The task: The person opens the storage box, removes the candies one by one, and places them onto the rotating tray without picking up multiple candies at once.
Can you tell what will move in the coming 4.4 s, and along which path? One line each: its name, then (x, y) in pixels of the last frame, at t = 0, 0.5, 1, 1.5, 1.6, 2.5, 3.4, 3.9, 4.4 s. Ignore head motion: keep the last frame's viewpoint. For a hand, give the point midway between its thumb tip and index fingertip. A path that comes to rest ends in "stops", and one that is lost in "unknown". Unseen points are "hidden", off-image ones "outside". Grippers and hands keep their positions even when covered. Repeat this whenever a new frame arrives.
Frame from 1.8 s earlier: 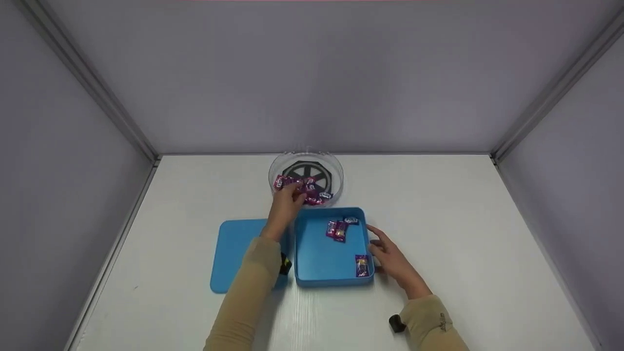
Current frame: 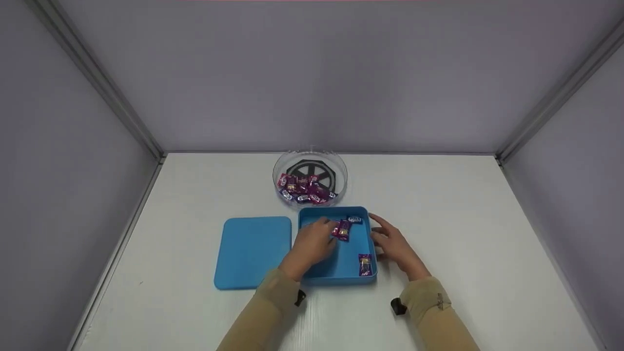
purple wrapped candy: (344, 231) (346, 227) (346, 226) (345, 227) (344, 227) (340, 245) hidden hidden (337, 247)
left hand: (334, 233) (344, 240) (348, 244) (347, 247) (346, 247) (340, 256) (339, 255) (337, 252) (335, 246)

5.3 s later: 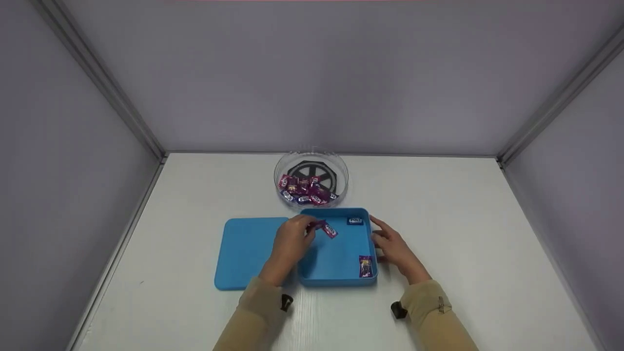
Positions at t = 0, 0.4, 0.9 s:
purple wrapped candy: (316, 225) (307, 215) (307, 202)
left hand: (315, 225) (306, 216) (305, 202)

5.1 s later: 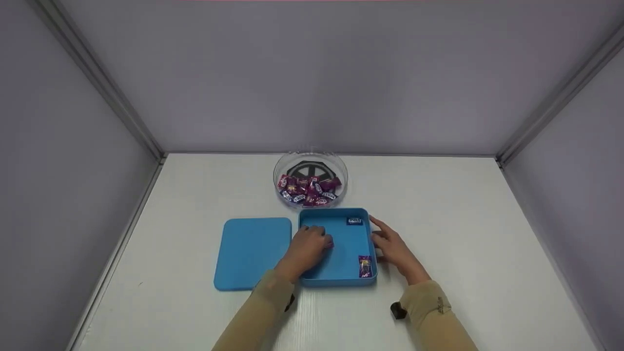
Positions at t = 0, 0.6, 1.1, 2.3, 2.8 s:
pink wrapped candy: hidden (331, 240) (329, 238) (313, 214) (299, 196)
left hand: (328, 244) (329, 241) (329, 241) (312, 217) (299, 197)

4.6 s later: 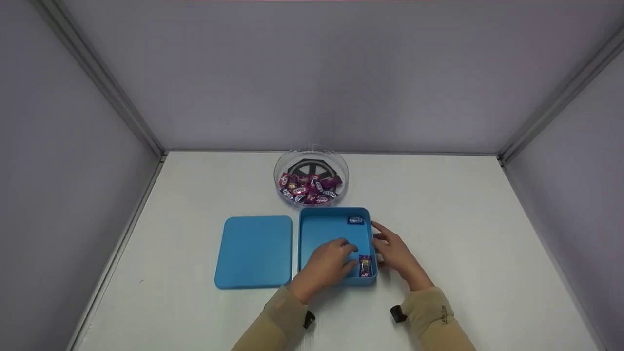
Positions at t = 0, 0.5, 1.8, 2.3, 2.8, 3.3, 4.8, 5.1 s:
purple wrapped candy: (366, 265) (367, 266) (352, 267) (354, 266) (351, 260) (350, 256) (310, 217) (297, 203)
left hand: (357, 256) (369, 265) (353, 262) (349, 263) (348, 259) (348, 256) (310, 222) (296, 208)

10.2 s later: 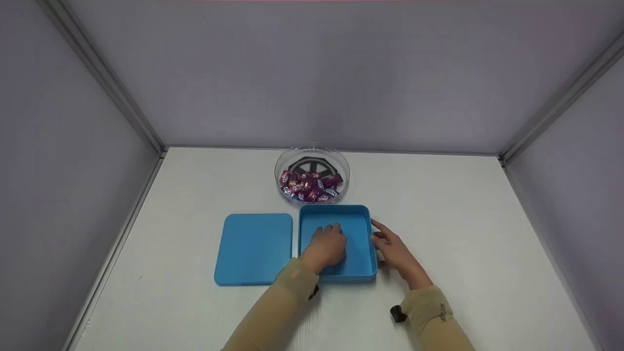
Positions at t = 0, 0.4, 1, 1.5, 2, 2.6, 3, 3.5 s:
dark blue wrapped candy: hidden hidden hidden hidden (333, 243) (317, 221) (298, 206) (293, 189)
left hand: (339, 242) (333, 243) (330, 246) (330, 245) (331, 243) (319, 222) (302, 204) (294, 187)

